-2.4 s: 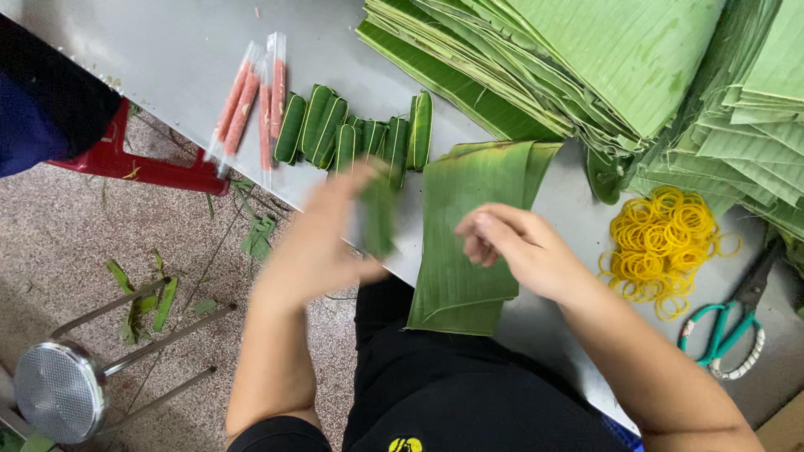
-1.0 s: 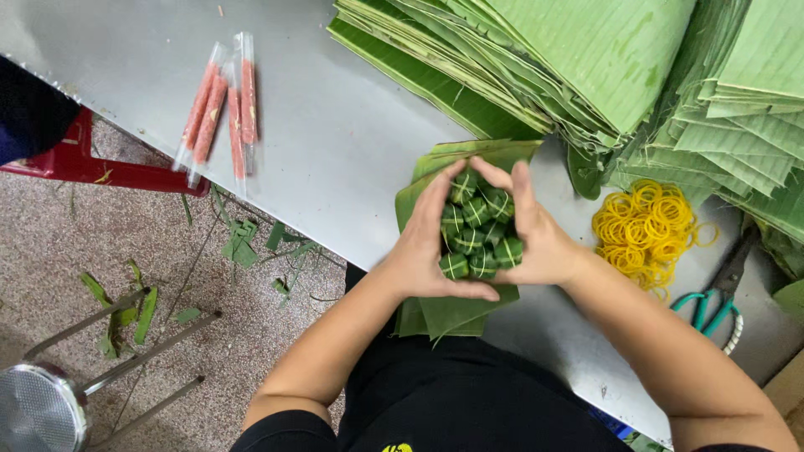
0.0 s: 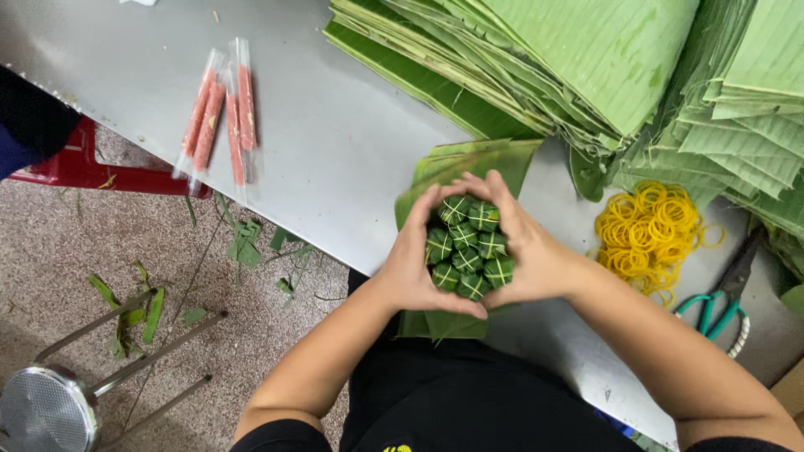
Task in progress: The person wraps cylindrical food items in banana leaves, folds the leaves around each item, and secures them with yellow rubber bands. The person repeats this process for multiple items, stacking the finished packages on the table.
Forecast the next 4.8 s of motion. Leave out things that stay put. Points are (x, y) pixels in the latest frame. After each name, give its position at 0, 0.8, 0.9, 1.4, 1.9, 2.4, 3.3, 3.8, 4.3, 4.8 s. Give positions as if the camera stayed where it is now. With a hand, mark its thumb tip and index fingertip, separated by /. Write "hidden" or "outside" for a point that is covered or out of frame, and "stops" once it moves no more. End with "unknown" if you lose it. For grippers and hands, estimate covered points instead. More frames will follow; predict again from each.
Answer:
bundle of leaf-wrapped packages: (467, 247) (360, 300) (356, 294) (355, 283) (369, 281) (366, 279) (373, 267) (365, 310) (360, 283) (358, 287)
yellow rubber band: hidden hidden hidden hidden hidden (696, 227) (351, 298) (365, 291) (377, 285) (392, 352)
left hand: (481, 321)/(437, 182) (406, 310)/(327, 283) (401, 306)/(316, 280) (391, 311)/(315, 263) (396, 308)/(319, 262) (393, 309)/(317, 262) (393, 307)/(321, 257) (390, 303)/(320, 270) (395, 301)/(312, 273) (399, 302)/(319, 278)
right hand: (479, 312)/(494, 178) (382, 284)/(317, 241) (387, 269)/(342, 230) (623, 207)/(634, 209) (639, 218)/(646, 213) (682, 216)/(686, 216) (395, 327)/(391, 338) (305, 288)/(307, 279) (374, 240)/(363, 241) (396, 363)/(400, 258)

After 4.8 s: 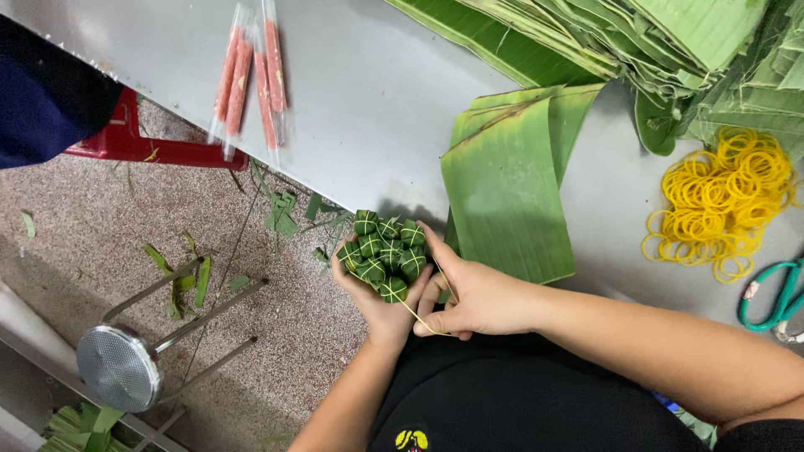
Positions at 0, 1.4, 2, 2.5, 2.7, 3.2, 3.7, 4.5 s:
bundle of leaf-wrapped packages: (383, 254) (313, 94) (280, 90) stops
large banana leaf sheet: (703, 23) outside (582, 4) outside outside (566, 62) (395, 101) (477, 145)
left hand: (428, 269)/(345, 244) (336, 136)/(249, 81) (396, 124)/(417, 96) (427, 136)/(414, 92) (538, 324)/(571, 255) (415, 193)/(450, 156) (362, 151)/(365, 128) (432, 182)/(447, 157)
right hand: (424, 331)/(428, 223) outside (716, 98)/(718, 81) outside outside (562, 149)/(559, 128) (733, 164)/(697, 221) (511, 236)/(501, 225)

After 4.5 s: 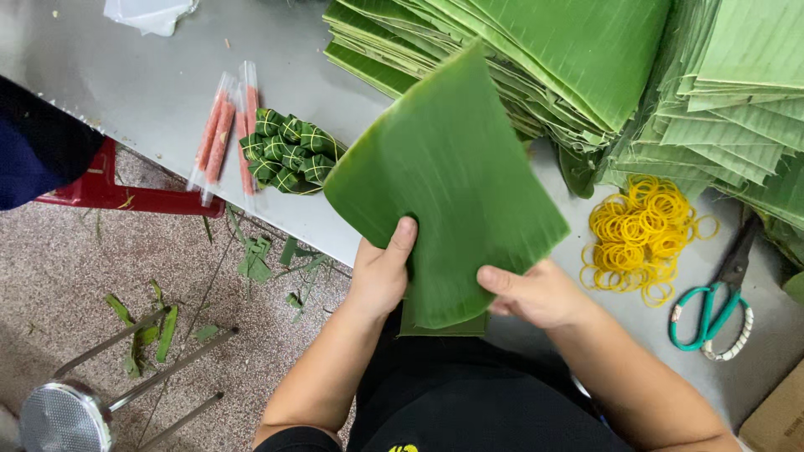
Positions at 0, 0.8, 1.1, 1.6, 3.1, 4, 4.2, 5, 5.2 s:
bundle of leaf-wrapped packages: (289, 152) (289, 152) (289, 152) (289, 152) (327, 123) (332, 117) stops
large banana leaf sheet: (446, 195) (472, 237) (466, 244) (485, 275) (451, 236) (445, 233) stops
pink sausage in plastic sleeve: (251, 109) (251, 109) (251, 109) (251, 109) (251, 109) (390, 241) (433, 259) (451, 252) hidden
left hand: (409, 226)/(421, 205) (435, 268)/(451, 234) (414, 217)/(424, 205) (472, 288)/(487, 276) (317, 174)/(286, 138) (401, 250)/(393, 223) (419, 264)/(429, 250) (437, 294)/(433, 263) (437, 257)/(437, 244)
right hand: (479, 272)/(471, 264) (499, 265)/(488, 240) (548, 326)/(535, 326) (486, 271)/(500, 199) (451, 284)/(428, 261) (456, 278)/(445, 233) (472, 265)/(469, 255) (470, 288)/(460, 258) (457, 261)/(457, 244)

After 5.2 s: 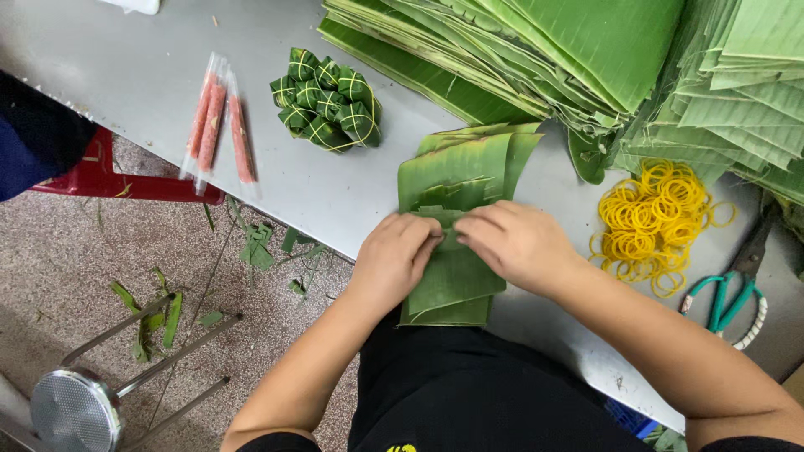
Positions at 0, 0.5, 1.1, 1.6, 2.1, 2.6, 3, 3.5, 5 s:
banana leaf wrapper: (452, 207) (452, 207) (463, 202) (467, 203) (461, 196) (455, 181) (452, 198) (447, 237) (483, 295)
large banana leaf sheet: (446, 223) (445, 212) (443, 240) hidden hidden hidden hidden hidden hidden
left hand: (441, 245)/(440, 231) (432, 230)/(428, 214) (452, 297)/(457, 278) (451, 259)/(446, 245) (448, 238)/(448, 216) (441, 209)/(436, 173) (452, 219)/(439, 177) (462, 254)/(453, 212) (473, 297)/(510, 254)
right hand: (462, 248)/(462, 232) (456, 231)/(454, 209) (464, 259)/(453, 231) (476, 270)/(465, 248) (465, 247)/(463, 223) (472, 211)/(454, 176) (478, 214)/(475, 161) (474, 291)/(459, 241) (471, 308)/(472, 273)

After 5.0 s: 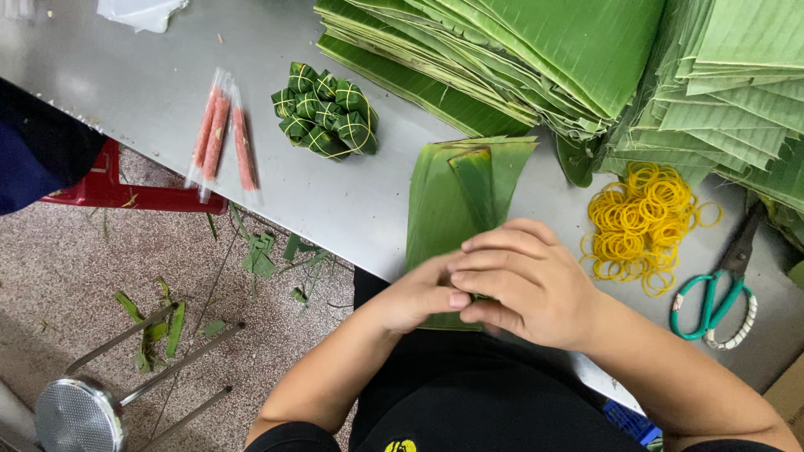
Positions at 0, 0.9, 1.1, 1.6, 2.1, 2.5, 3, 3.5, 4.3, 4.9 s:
banana leaf wrapper: (470, 298) (510, 295) (517, 285) (500, 278) (479, 296) (462, 245) (436, 227) (451, 237) (475, 284) (477, 300)
yellow rubber band: hidden hidden hidden (588, 255) (501, 259) (458, 242) (440, 242) (449, 237) (494, 236) (506, 292)
left hand: (464, 301)/(500, 259) (508, 332)/(500, 238) (520, 333)/(506, 234) (501, 340)/(495, 223) (467, 336)/(469, 246) (467, 292)/(460, 201) (462, 283)/(428, 177) (458, 293)/(455, 192) (486, 311)/(452, 265) (470, 362)/(487, 241)
right hand: (461, 312)/(461, 278) (514, 250)/(499, 242) (573, 218)/(580, 205) (580, 239)/(582, 225) (505, 282)/(491, 273) (467, 301)/(486, 296) (461, 324)/(472, 299) (475, 304)/(477, 292) (484, 266)/(469, 202) (510, 256)/(488, 263)

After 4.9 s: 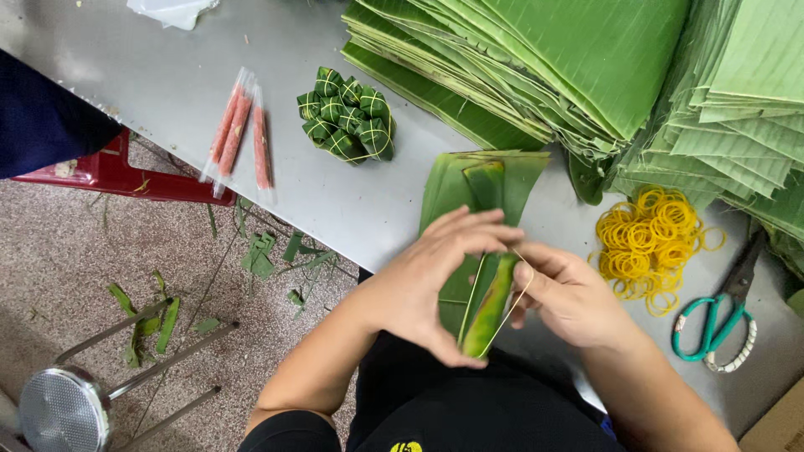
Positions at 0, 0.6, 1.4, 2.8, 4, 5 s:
bundle of leaf-wrapped packages: (345, 116) (345, 116) (348, 118) (457, 237) stops
banana leaf wrapper: (486, 304) (451, 212) hidden hidden hidden hidden
yellow rubber band: (513, 299) (454, 206) hidden hidden hidden hidden
left hand: (479, 364)/(504, 245) (427, 255)/(399, 165) (325, 168)/(315, 134) (461, 280)/(436, 204) (413, 234)/(428, 209) (446, 277)/(427, 208)
right hand: (519, 264)/(495, 270) (454, 225)/(460, 162) (385, 170)/(364, 122) (483, 273)/(469, 190) (471, 267)/(463, 191) (470, 268)/(461, 191)

